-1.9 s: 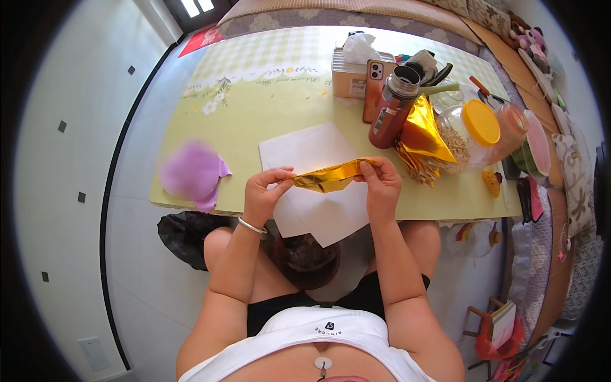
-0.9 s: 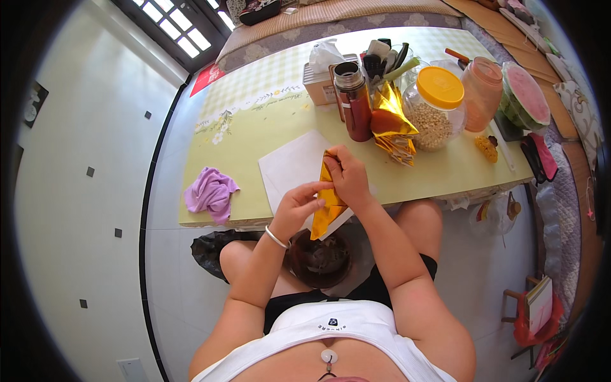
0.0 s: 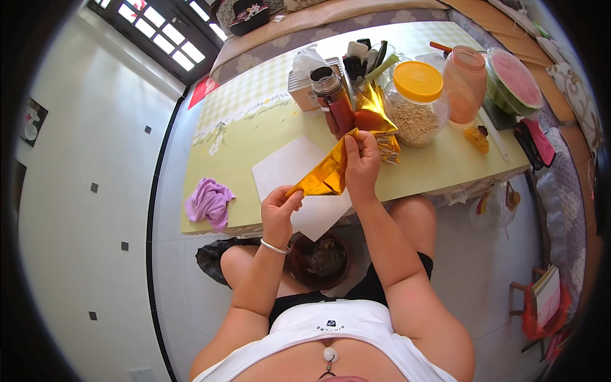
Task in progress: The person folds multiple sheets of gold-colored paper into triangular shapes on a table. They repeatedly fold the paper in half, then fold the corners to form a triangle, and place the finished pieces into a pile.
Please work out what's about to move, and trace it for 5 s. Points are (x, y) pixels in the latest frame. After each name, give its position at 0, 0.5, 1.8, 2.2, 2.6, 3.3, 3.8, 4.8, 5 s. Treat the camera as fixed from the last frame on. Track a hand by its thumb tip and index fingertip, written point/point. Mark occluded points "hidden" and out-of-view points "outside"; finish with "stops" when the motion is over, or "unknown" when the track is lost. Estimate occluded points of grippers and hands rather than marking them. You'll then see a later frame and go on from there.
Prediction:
gold foil paper sheet: (327, 175) (326, 167) (371, 110) (376, 107) (379, 111) (377, 109) (374, 111) hidden hidden
left hand: (298, 193)/(297, 185) (289, 184)/(282, 176) (353, 112)/(351, 109) (357, 95)/(355, 94) (370, 149)/(371, 148) (381, 144)/(378, 132) (359, 131)/(353, 124) (387, 134)/(371, 119) (381, 139)/(365, 121)
right hand: (348, 137)/(348, 139) (353, 134)/(351, 130) (387, 135)/(387, 126) (386, 136)/(387, 128) (385, 136)/(386, 127) (398, 138)/(396, 130) (394, 139)/(387, 130) (391, 149)/(385, 146) (404, 147)/(399, 145)

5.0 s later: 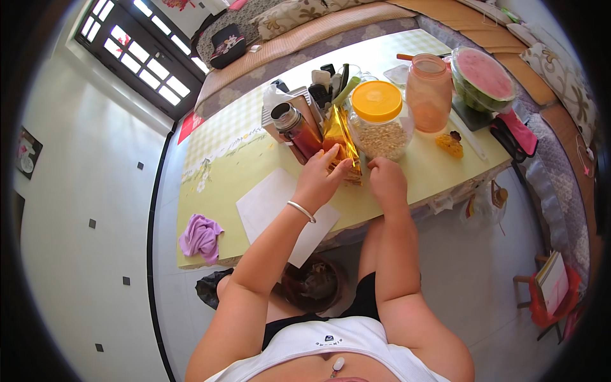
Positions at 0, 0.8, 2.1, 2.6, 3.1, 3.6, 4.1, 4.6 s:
stack of white-backed paper sheets: (276, 212) (271, 220) (285, 233) stops
left hand: (350, 162)/(334, 146) (303, 261)/(305, 232) (262, 230)/(249, 224) (259, 227)/(254, 218) (294, 256)/(279, 222) (258, 227)/(247, 212) (256, 224)/(257, 223) (262, 226)/(263, 230)
right hand: (376, 166)/(371, 165) (306, 227)/(297, 213) (303, 201)/(312, 201) (303, 202)/(312, 200) (287, 246)/(274, 218) (303, 195)/(305, 175) (298, 191)/(299, 190) (303, 198)/(309, 201)

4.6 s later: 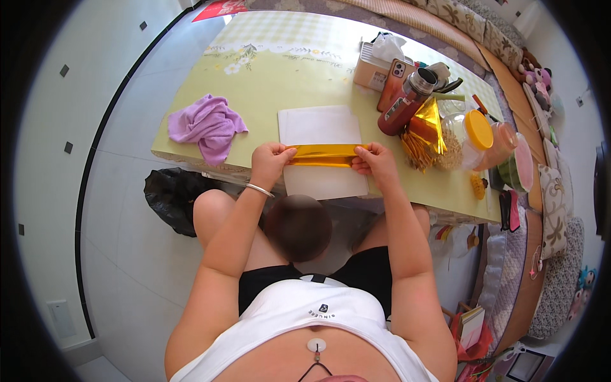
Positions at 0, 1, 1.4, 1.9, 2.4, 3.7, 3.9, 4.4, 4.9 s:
left hand: (294, 149)/(290, 154) (295, 157)/(288, 148) (300, 174)/(303, 154) (322, 166)/(320, 164) (310, 155)/(320, 159) (298, 148)/(290, 147) (303, 154)/(302, 148) (329, 194)/(330, 156) (300, 171)/(304, 136)
right hand: (357, 148)/(359, 153) (316, 182)/(321, 156) (345, 179)/(350, 158) (351, 168)/(350, 164) (364, 183)/(353, 165) (345, 149)/(354, 151) (344, 150)/(354, 151) (342, 153)/(354, 133) (343, 174)/(341, 155)

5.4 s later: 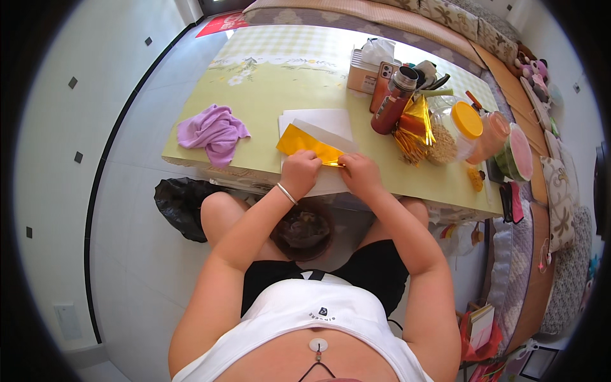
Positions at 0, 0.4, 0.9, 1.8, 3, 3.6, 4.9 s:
gold foil paper sheet: (314, 146) (313, 147) (312, 145) (316, 158) (316, 156) (314, 157) (323, 161)
left hand: (320, 166)/(319, 165) (322, 160)/(316, 163) (321, 159)/(315, 163) (295, 167)/(298, 156) (305, 181)/(305, 163) (304, 177)/(302, 163) (302, 168)/(303, 153)
right hand: (340, 168)/(341, 163) (339, 155)/(344, 154) (318, 186)/(326, 151) (313, 174)/(320, 170) (313, 169)/(313, 155) (314, 169)/(313, 154) (346, 167)/(347, 147)

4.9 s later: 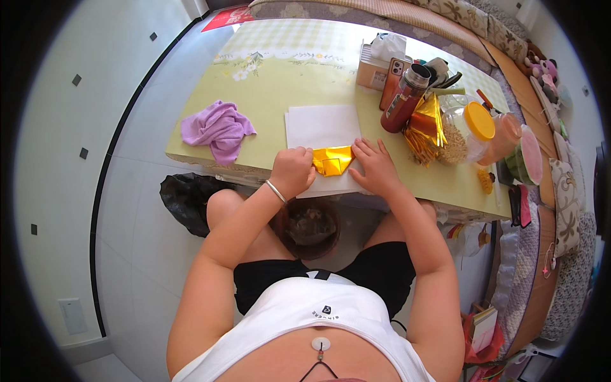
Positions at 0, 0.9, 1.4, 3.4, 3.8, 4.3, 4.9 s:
gold foil paper sheet: (330, 159) (329, 139) (340, 147) hidden hidden hidden hidden
left hand: (309, 167)/(310, 151) (296, 139)/(296, 139) (305, 146)/(306, 142) (324, 195)/(324, 167) (308, 201)/(316, 166) (298, 168)/(300, 158) (296, 151)/(289, 149)
right hand: (354, 166)/(355, 146) (362, 145)/(360, 142) (370, 160)/(369, 162) (339, 157)/(340, 139) (358, 205)/(350, 170) (363, 160)/(365, 161) (357, 144)/(364, 150)

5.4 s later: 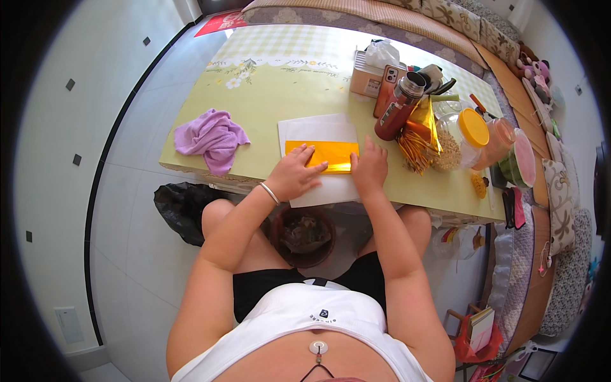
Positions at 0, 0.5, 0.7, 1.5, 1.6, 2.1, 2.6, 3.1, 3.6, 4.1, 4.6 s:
gold foil paper sheet: (322, 157) (322, 159) (320, 158) (321, 152) (322, 153) (322, 157) (319, 166) (319, 168) stops
left hand: (317, 182)/(323, 160) (295, 171)/(291, 145) (290, 158)/(288, 142) (294, 139)/(290, 136) (292, 140)/(289, 139) (290, 147)/(287, 151) (290, 158)/(282, 159) (290, 162)/(281, 162) (289, 160)/(282, 163) (293, 160)/(286, 151) (296, 195)/(287, 160)
right hand: (350, 153)/(362, 142) (349, 177)/(358, 152) (348, 160)/(356, 144) (351, 154)/(356, 145) (352, 151)/(353, 146) (354, 154)/(355, 162) (351, 170)/(356, 174) (349, 174)/(353, 170) (320, 190)/(320, 167) unknown

